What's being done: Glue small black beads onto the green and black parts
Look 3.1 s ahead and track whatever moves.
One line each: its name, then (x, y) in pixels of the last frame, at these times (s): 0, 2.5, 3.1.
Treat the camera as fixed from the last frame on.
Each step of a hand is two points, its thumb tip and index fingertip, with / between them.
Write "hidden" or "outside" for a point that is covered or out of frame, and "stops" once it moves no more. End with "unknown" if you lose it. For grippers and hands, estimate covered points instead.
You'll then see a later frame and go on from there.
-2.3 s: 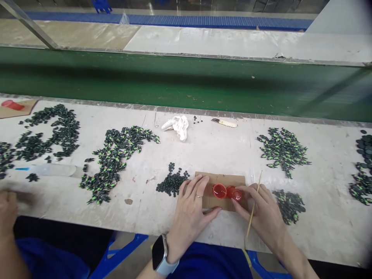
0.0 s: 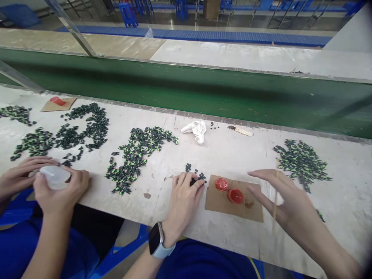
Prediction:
left hand: (200, 184)/(204, 184) (201, 212)/(209, 218) (208, 211)/(218, 214)

